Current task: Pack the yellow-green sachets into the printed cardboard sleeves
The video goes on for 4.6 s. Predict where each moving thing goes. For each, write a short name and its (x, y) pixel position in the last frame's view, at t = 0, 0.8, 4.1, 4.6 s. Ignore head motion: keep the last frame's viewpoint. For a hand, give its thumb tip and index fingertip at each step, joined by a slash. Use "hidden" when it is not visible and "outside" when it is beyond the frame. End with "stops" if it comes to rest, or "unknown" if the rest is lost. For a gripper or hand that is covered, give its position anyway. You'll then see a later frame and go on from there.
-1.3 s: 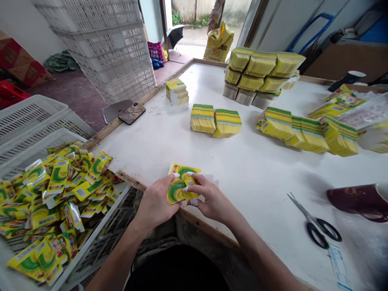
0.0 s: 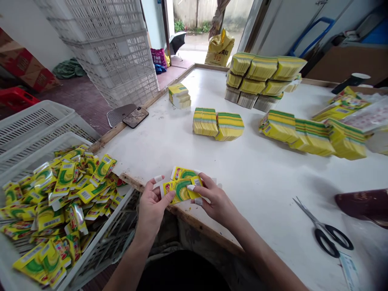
yellow-green printed cardboard sleeve: (181, 190) (189, 190) hidden hidden
left hand: (176, 189)/(163, 177) (181, 192)/(176, 182) unknown
right hand: (194, 197)/(188, 190) (198, 189)/(199, 173) (210, 186)/(198, 179) (201, 189)/(196, 182)

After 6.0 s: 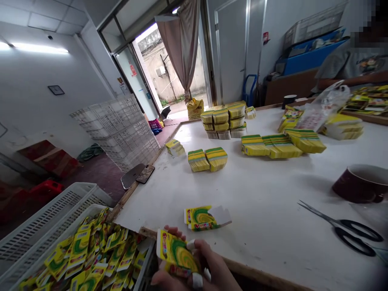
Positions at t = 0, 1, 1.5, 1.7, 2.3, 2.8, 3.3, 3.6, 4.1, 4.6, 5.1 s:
yellow-green printed cardboard sleeve: (178, 253) (185, 244) (180, 250) (191, 252) (205, 266) (198, 267) (189, 265) (187, 265) (182, 250) (181, 251) (181, 255)
left hand: (152, 267)/(170, 231) (175, 263)/(178, 254) (151, 266)/(152, 237) outside/(185, 247) outside/(199, 256) outside/(190, 260) outside/(180, 254) outside/(179, 252) (180, 272)/(160, 241) (167, 264)/(161, 244) (167, 266)/(162, 245)
right hand: (190, 278)/(188, 253) (198, 277)/(192, 279) (205, 266)/(193, 267) outside (200, 266)/(190, 252) (203, 283)/(186, 265) (204, 286)/(187, 279) (204, 288)/(187, 285) (200, 269)/(189, 259) (199, 272)/(186, 264) (201, 277)/(188, 269)

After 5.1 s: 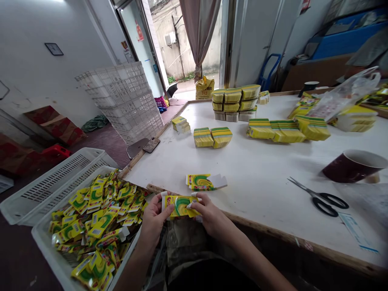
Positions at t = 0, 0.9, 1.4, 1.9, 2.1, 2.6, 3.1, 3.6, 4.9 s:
yellow-green printed cardboard sleeve: (181, 205) (121, 218) stops
yellow-green printed cardboard sleeve: (203, 181) (199, 181) (200, 180) (197, 189) (195, 188) (197, 182) (197, 181) (198, 182) (194, 184)
right hand: (198, 216)/(189, 209) (212, 185)/(204, 176) (212, 182)/(208, 170) (215, 188)/(211, 179) (212, 193)/(203, 185) (210, 193)/(205, 186) (210, 190)/(208, 183) (211, 192)/(207, 184) (207, 187)/(199, 179)

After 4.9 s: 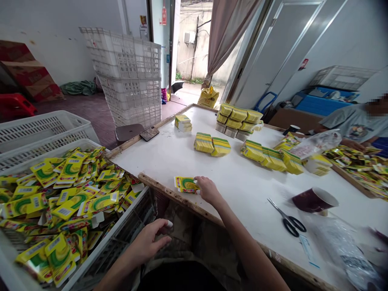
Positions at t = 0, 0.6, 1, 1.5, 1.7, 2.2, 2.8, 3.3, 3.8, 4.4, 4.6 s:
yellow-green printed cardboard sleeve: (187, 184) (162, 199) (154, 205) (161, 208) (171, 199) (171, 212) (175, 210) (180, 214) (177, 214) (172, 213) (170, 213)
left hand: (168, 238)/(172, 228) (164, 209)/(169, 198) (140, 196)/(156, 189) (153, 199)/(162, 197) (165, 198)/(169, 191) (171, 233)/(170, 195) (180, 222)/(172, 195) (180, 227)/(178, 202) (176, 228)/(177, 202) (167, 224)/(172, 205) (169, 224)/(171, 205)
right hand: (200, 190)/(194, 180) (180, 207)/(180, 190) (167, 226)/(166, 214) (159, 228)/(167, 207) (176, 209)/(175, 204) (177, 217)/(171, 214) (186, 210)/(190, 191) (189, 202)/(173, 202) (175, 217)/(172, 198) (177, 221)/(172, 213) (177, 222)/(173, 216)

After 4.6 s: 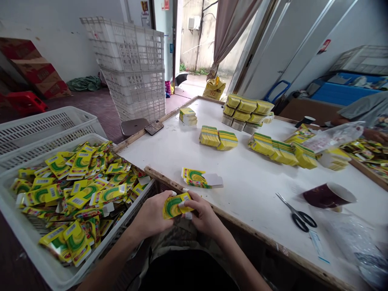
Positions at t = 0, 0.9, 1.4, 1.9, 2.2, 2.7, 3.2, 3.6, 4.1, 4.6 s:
yellow-green printed cardboard sleeve: (177, 205) (124, 182) (91, 167) stops
yellow-green printed cardboard sleeve: (198, 177) (196, 177) (196, 176) (168, 193) (160, 196) (169, 198) (180, 196) (176, 195) (181, 204) (189, 208)
left hand: (176, 215)/(177, 197) (128, 175)/(134, 177) (160, 185)/(158, 180) (165, 190)/(171, 181) (144, 185)/(162, 181) (157, 189)/(168, 185) (174, 192)/(178, 186) (171, 190)/(172, 185) (180, 227)/(183, 195) (185, 224)/(188, 194)
right hand: (184, 214)/(179, 208) (206, 182)/(203, 173) (209, 183)/(204, 172) (185, 203)/(185, 186) (173, 221)/(169, 205) (167, 217)/(173, 198) (185, 198)/(184, 195) (183, 202)/(180, 201) (184, 211)/(175, 208) (187, 201)/(178, 193)

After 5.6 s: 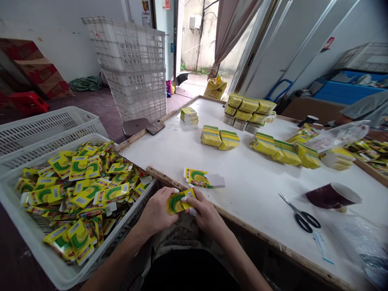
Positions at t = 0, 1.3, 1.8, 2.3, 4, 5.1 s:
yellow-green printed cardboard sleeve: (181, 201) (113, 165) stops
yellow-green printed cardboard sleeve: (201, 177) (196, 174) (196, 174) (196, 173) (159, 199) (167, 199)
left hand: (180, 210)/(178, 194) (166, 191)/(163, 181) (170, 196)/(171, 188) (173, 197)/(173, 190) (148, 193)/(167, 192) unknown
right hand: (187, 207)/(182, 200) (207, 182)/(206, 178) (207, 183)/(207, 178) (208, 182)/(209, 178) (164, 227)/(171, 219) (171, 215)/(173, 205)

